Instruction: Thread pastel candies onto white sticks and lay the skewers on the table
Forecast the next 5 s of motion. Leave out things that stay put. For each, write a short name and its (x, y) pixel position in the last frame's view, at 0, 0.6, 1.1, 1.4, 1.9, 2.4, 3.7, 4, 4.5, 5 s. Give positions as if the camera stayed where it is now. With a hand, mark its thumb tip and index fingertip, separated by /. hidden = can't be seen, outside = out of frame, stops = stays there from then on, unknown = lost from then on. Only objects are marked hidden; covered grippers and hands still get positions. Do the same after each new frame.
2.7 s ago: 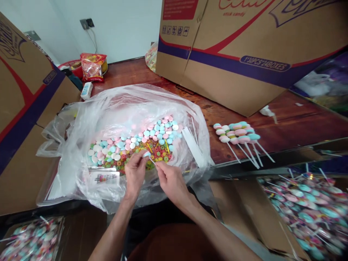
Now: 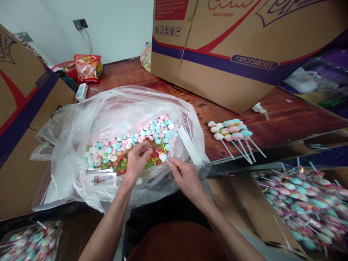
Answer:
white stick with pastel candies: (163, 157) (159, 158) (158, 161) (170, 153) (163, 130) (159, 141) (156, 160) (154, 160) (152, 158) (176, 151)
round pink and blue candy: hidden hidden hidden hidden hidden (155, 148) (144, 150) (146, 151) (151, 158) (173, 144)
left hand: (152, 150)/(150, 145) (151, 153)/(152, 150) (157, 159)/(154, 155) (155, 141)/(157, 140) (155, 145)/(156, 141) (158, 151)/(156, 146) (146, 152)/(145, 145) (146, 153)/(146, 148) (149, 155)/(151, 152) (160, 154)/(163, 153)
right hand: (170, 162)/(165, 166) (166, 163)/(163, 170) (162, 164)/(164, 175) (171, 157)/(171, 166) (161, 135)/(162, 135) (159, 145)/(160, 149) (162, 164)/(159, 170) (159, 164)/(158, 171) (153, 161)/(154, 169) (178, 155)/(179, 165)

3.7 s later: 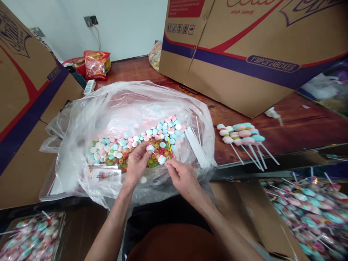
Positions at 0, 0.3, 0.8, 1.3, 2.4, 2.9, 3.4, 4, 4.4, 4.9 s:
white stick with pastel candies: (162, 159) (160, 159) (158, 157) (183, 152) (166, 160) (167, 159) (166, 158) (166, 155) (163, 157) (158, 161)
round pink and blue candy: (150, 149) (151, 150) (156, 157) (180, 145) (161, 154) (161, 152) (161, 150) (161, 148) (157, 150) (152, 156)
left hand: (152, 150)/(151, 144) (151, 152)/(152, 147) (155, 155)/(157, 151) (165, 154)/(169, 153) (158, 152)/(155, 149) (151, 149)/(148, 144) (59, 139)/(57, 134) (74, 135)/(76, 131) (137, 150)/(142, 148) (145, 152)/(145, 148)
right hand: (168, 164)/(165, 170) (165, 164)/(163, 171) (159, 161)/(160, 169) (185, 156)/(186, 166) (171, 164)/(172, 174) (171, 163)/(172, 174) (169, 163)/(169, 167) (169, 161)/(168, 164) (170, 164)/(165, 164) (166, 166)/(161, 166)

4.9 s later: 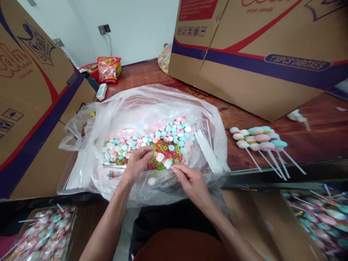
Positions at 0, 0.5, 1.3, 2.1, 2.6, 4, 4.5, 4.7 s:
white stick with pastel candies: (167, 163) (164, 163) (186, 157) (186, 158) (185, 158) (170, 164) stops
round pink and blue candy: (160, 157) (160, 160) (182, 151) (181, 151) (180, 151) (165, 159) stops
left hand: (154, 153)/(154, 150) (156, 157)/(155, 155) (172, 147)/(174, 146) (161, 141)/(168, 139) (162, 141)/(171, 139) (158, 152)/(156, 144) (157, 152)/(156, 146) (156, 153)/(156, 147)
right hand: (175, 168)/(170, 169) (173, 170)/(169, 173) (190, 163)/(187, 170) (191, 164)/(188, 171) (189, 164)/(187, 170) (177, 169)/(175, 174) stops

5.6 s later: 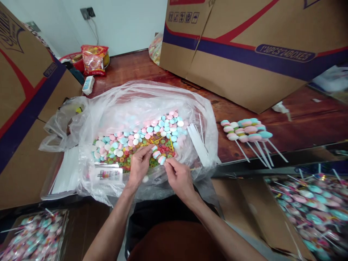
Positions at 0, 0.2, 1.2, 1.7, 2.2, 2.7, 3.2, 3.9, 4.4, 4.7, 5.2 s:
white stick with pastel candies: (160, 158) (161, 158) (222, 139) stops
white stick with pastel candies: hidden hidden hidden hidden (188, 137) (169, 148) (166, 151) (158, 155) (156, 159) (156, 158) (176, 153)
round pink and blue candy: (157, 154) (158, 154) (220, 132) stops
round blue and white candy: (154, 149) (156, 148) (217, 125) stops
left hand: (152, 150)/(157, 146) (153, 151)/(156, 146) (141, 153)/(143, 151) (144, 139)/(149, 137) (146, 138)/(150, 136) (148, 133)/(151, 132) (150, 136)/(154, 132) (151, 146)/(150, 140) (149, 152)/(151, 147) (153, 157)/(155, 151) (158, 149)/(163, 148)
right hand: (166, 163)/(165, 170) (166, 162)/(165, 169) (205, 142)/(199, 139) (200, 139)/(197, 140) (191, 146)/(186, 147) (177, 157)/(173, 159) (174, 159)/(168, 158) (167, 164)/(160, 163) (162, 165)/(155, 164) (160, 162)/(154, 163) (180, 158)/(175, 160)

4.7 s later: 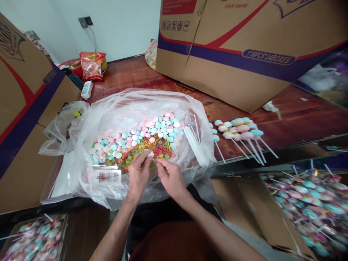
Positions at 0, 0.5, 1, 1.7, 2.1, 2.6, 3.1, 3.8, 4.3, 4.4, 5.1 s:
white stick with pastel candies: (153, 159) (173, 153) (161, 148) (164, 148) (165, 151) (157, 156) (156, 159) (155, 159) (156, 159) (155, 159) (165, 154)
left hand: (151, 157)/(153, 152) (156, 150)/(160, 149) (105, 148)/(104, 146) (86, 137)/(88, 133) (132, 156)/(138, 151) (139, 152)/(137, 150) (146, 154)/(144, 151) (146, 152)/(144, 150) (148, 152)/(144, 150) (150, 154)/(144, 150) (152, 142)/(155, 137)
right hand: (158, 162)/(151, 164) (176, 157)/(172, 160) (164, 155)/(164, 154) (166, 156)/(164, 154) (170, 159)/(166, 157) (165, 163)/(159, 163) (164, 165)/(158, 166) (163, 164)/(158, 169) (163, 164)/(158, 168) (163, 163)/(158, 168) (170, 160)/(166, 162)

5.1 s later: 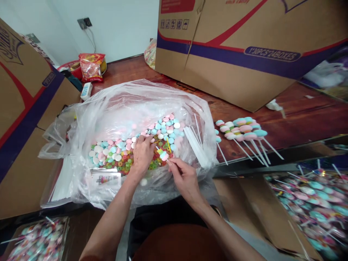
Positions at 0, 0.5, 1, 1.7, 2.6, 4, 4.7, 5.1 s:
white stick with pastel candies: (164, 156) (164, 155) (164, 155) (158, 160) (154, 162) (178, 153) (176, 153) (175, 153)
round pink candy: hidden hidden (147, 142) (144, 152) (144, 151) (175, 147) (172, 148) (172, 148)
left hand: (152, 143)/(155, 139) (157, 138)/(162, 135) (149, 142)/(149, 140) (146, 150)/(146, 148) (145, 152)/(144, 147) (161, 149)/(166, 148) (158, 142)/(163, 144) (161, 148)/(165, 146)
right hand: (170, 162)/(166, 165) (171, 162)/(167, 165) (171, 162)/(167, 165) (165, 167)/(161, 170) (161, 167)/(159, 173) (181, 158)/(181, 166) (179, 158)/(178, 166) (179, 159)/(177, 165)

